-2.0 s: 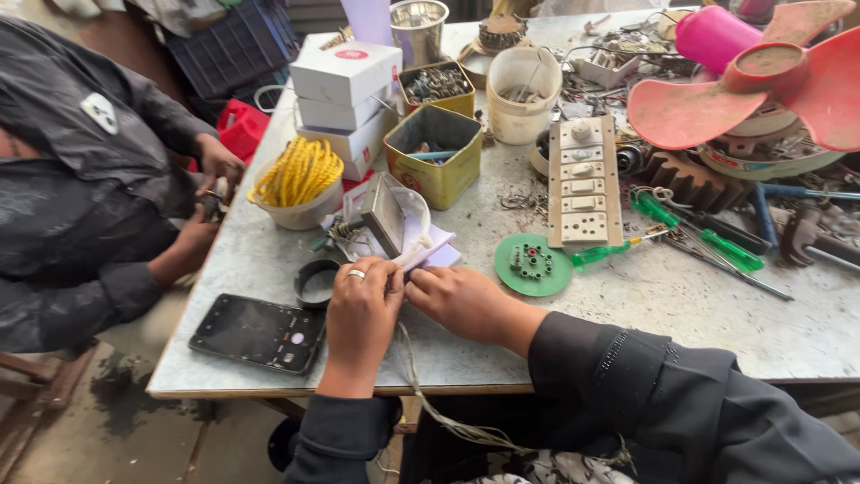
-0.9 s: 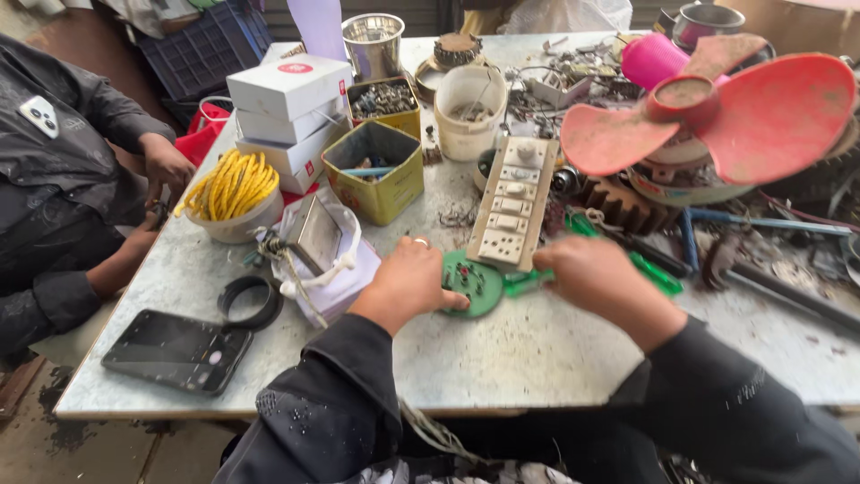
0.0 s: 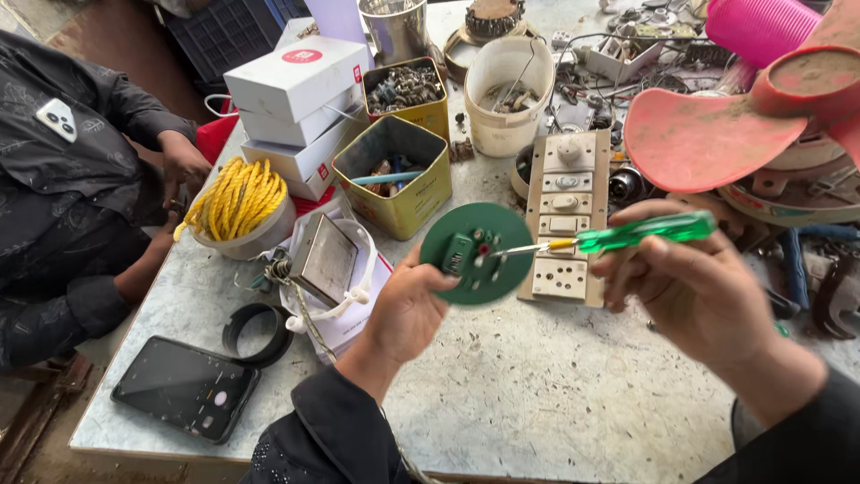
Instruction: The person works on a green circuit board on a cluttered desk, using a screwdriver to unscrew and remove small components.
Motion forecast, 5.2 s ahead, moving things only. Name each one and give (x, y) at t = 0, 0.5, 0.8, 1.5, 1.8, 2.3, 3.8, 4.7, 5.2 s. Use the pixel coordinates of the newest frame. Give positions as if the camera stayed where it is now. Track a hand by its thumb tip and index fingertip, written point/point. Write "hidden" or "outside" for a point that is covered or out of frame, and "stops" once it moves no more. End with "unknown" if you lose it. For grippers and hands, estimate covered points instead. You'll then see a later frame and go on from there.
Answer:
round green circuit board: (477, 253) (487, 289) (482, 293) (488, 319) (500, 269) (496, 253) (507, 272) (533, 280) (536, 258)
green screwdriver with yellow collar: (605, 239) (532, 277) (533, 278) (574, 326) (551, 353) (258, 388) (599, 303) (578, 319) (584, 320)
left hand: (447, 281)/(465, 238) (464, 286)/(498, 234) (459, 266)/(504, 230) (461, 269)/(537, 271) (484, 225)/(539, 214) (503, 206)/(550, 194) (475, 232)/(543, 224) (517, 253)/(547, 223) (525, 264)/(546, 227)
right hand: (658, 243)/(624, 219) (560, 306)/(545, 279) (560, 313)/(536, 270) (542, 334)/(535, 307) (527, 353)/(501, 326) (272, 401)/(228, 390) (551, 304)/(554, 283) (559, 300)/(542, 279) (559, 308)/(558, 288)

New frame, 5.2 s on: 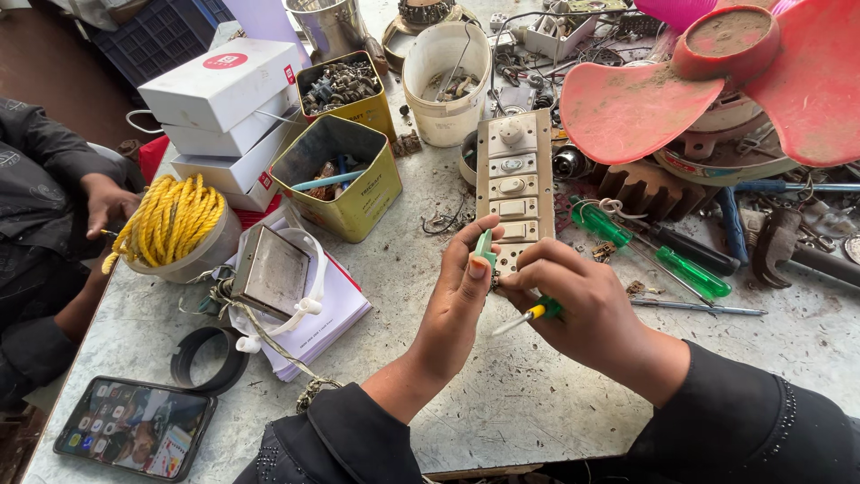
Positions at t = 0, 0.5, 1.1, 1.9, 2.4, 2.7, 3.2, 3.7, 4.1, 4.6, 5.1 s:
round green circuit board: (484, 255) (483, 283) (491, 255) (486, 272) (486, 268) (490, 265) (447, 257) (440, 260) (460, 253) (466, 253) (431, 250)
green screwdriver with yellow collar: (540, 311) (545, 303) (551, 298) (555, 272) (582, 284) (595, 270) (605, 197) (529, 279) (545, 244) (545, 243) (519, 281)
left hand: (472, 263)/(494, 221) (464, 256)/(499, 225) (489, 264)/(504, 226) (503, 302)/(513, 231) (517, 307)/(508, 229) (510, 289)/(511, 225) (416, 227)/(469, 188) (360, 210)/(463, 193) (504, 281)/(451, 191) (504, 284)/(457, 190) (378, 210)/(449, 180)
right hand: (515, 302)/(510, 282) (508, 296)/(500, 270) (509, 299)/(529, 290) (514, 292)/(516, 288) (536, 284)/(542, 272) (538, 285)/(547, 281) (603, 204)/(620, 172) (527, 299)/(499, 249) (534, 264)/(526, 230) (535, 260)/(528, 232) (513, 302)/(491, 258)

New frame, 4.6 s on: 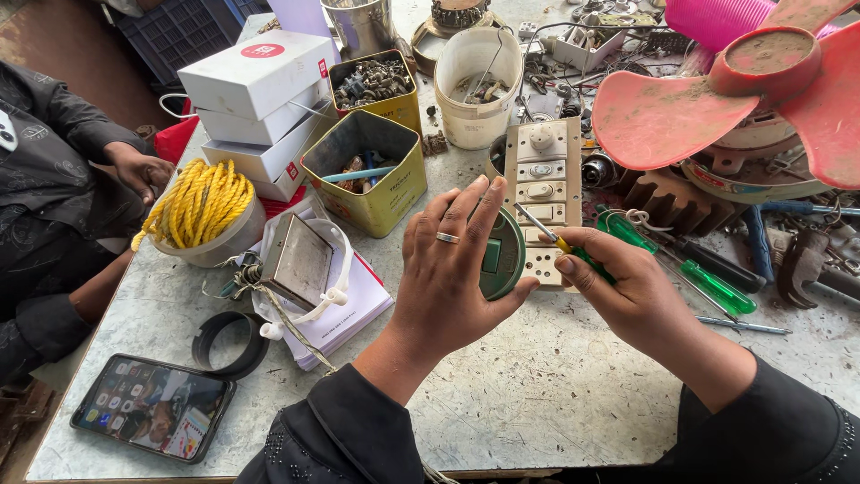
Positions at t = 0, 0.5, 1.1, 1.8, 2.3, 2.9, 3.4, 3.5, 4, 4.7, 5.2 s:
round green circuit board: (497, 253) (463, 247) (472, 256) (443, 248) (452, 250) (454, 253) (460, 251) (457, 252) (460, 254) stops
green screwdriver with yellow collar: (570, 249) (548, 280) (555, 277) (657, 215) (636, 283) stops
green-handled screwdriver: (692, 270) (692, 270) (692, 270) (692, 270) (692, 270) (691, 271) (692, 259) (708, 252) (554, 278) (537, 279) (535, 277)
left hand: (531, 286)/(495, 189) (417, 204)/(483, 180) (410, 200)/(499, 189) (384, 201)/(449, 194) (397, 202)/(458, 197) (402, 205)/(460, 199) (397, 202)/(473, 190) (391, 200)/(471, 188) (384, 201)/(480, 190) (390, 208)/(479, 191) (392, 207)/(479, 189)
right hand: (561, 264)/(555, 236) (539, 304)/(519, 260) (539, 308)/(520, 265) (618, 237)/(621, 214) (655, 230)/(665, 220) (695, 264)/(705, 255) (708, 260)/(708, 258) (713, 272)/(731, 256) (565, 296)/(554, 271) (545, 299)/(537, 269) (547, 298)/(537, 265)

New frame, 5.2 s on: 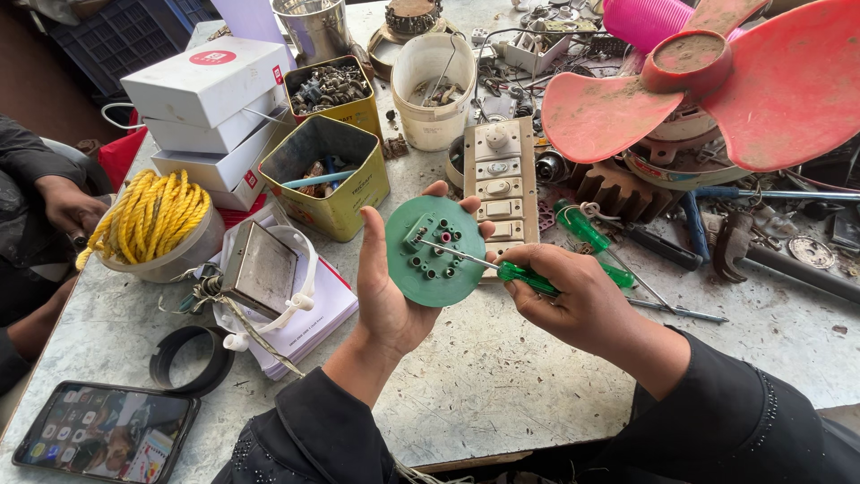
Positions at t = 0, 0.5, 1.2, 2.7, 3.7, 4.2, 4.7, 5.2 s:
round green circuit board: (434, 250) (424, 248) (437, 264) (416, 252) (455, 298) (461, 309) (421, 264) (432, 250)
green-handled screwdriver: (503, 269) (487, 270) (503, 278) (451, 308) (508, 296) (525, 281) (466, 305) (472, 339)
left hand: (359, 207)/(444, 187) (349, 223)/(414, 186) (453, 267)/(420, 190) (367, 249)/(393, 194) (417, 223)/(493, 243) (427, 237)/(511, 245) (413, 273)/(419, 204) (474, 269)/(455, 205)
right hand: (514, 290)/(503, 259) (486, 290)/(485, 256) (500, 302)/(501, 264) (456, 321)/(450, 328) (497, 315)/(516, 290) (505, 295)/(532, 265) (468, 312)/(488, 344) (479, 308)/(478, 369)

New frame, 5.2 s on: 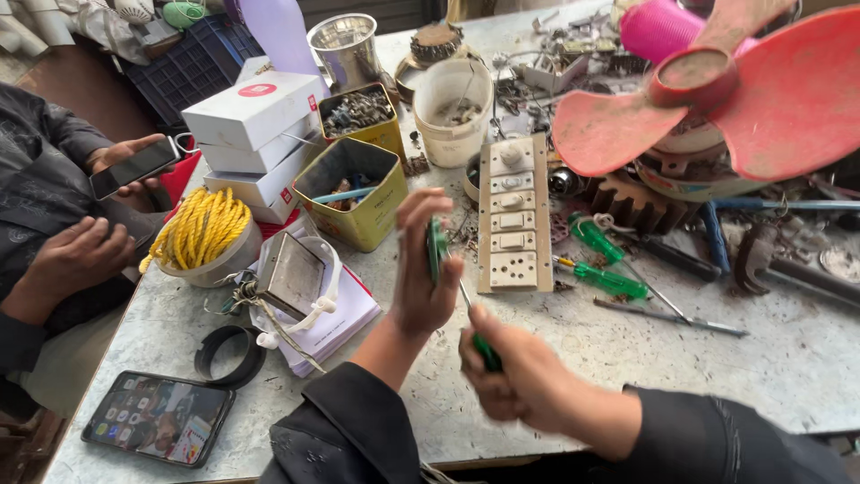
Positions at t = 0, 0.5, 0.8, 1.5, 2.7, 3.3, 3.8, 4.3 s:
round green circuit board: (435, 251) (450, 268) (453, 279) (435, 294) stops
green-handled screwdriver: (477, 333) (489, 269) (511, 256) (511, 258) (496, 255) (517, 252) (530, 244) (528, 266)
small green terminal cover: hidden (449, 249) (464, 232) (461, 238) (451, 235) (459, 236) (454, 233) (488, 263)
left hand: (471, 267)/(454, 210) (412, 221)/(455, 213) (429, 228)/(462, 231) (454, 249)/(467, 228) (459, 249)/(465, 225) (453, 244)/(469, 222) (453, 243)/(460, 222) (481, 271)/(486, 261)
right hand: (484, 305)/(483, 362) (486, 279)/(483, 275) (495, 262)/(494, 248) (493, 261)/(491, 245) (499, 269)/(489, 248) (502, 261)/(501, 245) (510, 253)/(513, 239) (498, 278)/(500, 255)

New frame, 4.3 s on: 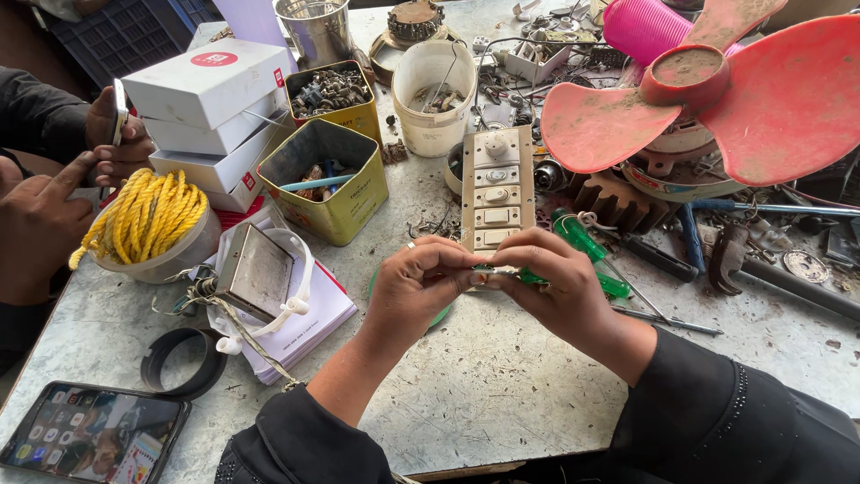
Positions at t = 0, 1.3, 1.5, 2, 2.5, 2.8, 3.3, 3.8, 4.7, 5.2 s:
round green circuit board: (433, 309) (424, 275) (435, 263) (457, 275) (435, 271) (438, 274) (442, 277) (451, 294) (426, 263) (443, 281)
green-handled screwdriver: (524, 274) (507, 284) (510, 286) (516, 272) (483, 270) (483, 271) (487, 274) (487, 287) (484, 298) (490, 289)
small green terminal cover: (481, 269) (478, 303) (478, 303) (478, 303) (478, 303) (478, 303) (478, 303) (478, 303) (478, 303) hidden
left hand: (473, 278)/(479, 266) (429, 276)/(397, 247) (442, 256)/(414, 234) (415, 231)/(476, 219) (380, 216)/(455, 219) (382, 217)/(462, 226) (388, 217)/(469, 228) (411, 224)/(494, 244) (403, 233)/(431, 205) (412, 225)/(471, 238)
right hand: (491, 285)/(495, 261) (493, 298)/(479, 273) (486, 299)/(486, 264) (490, 282)/(488, 246) (489, 286)/(464, 261) (492, 288)/(465, 262) (497, 289)/(469, 264) (499, 297)/(484, 282) (483, 303)/(478, 301) (492, 300)/(486, 287)

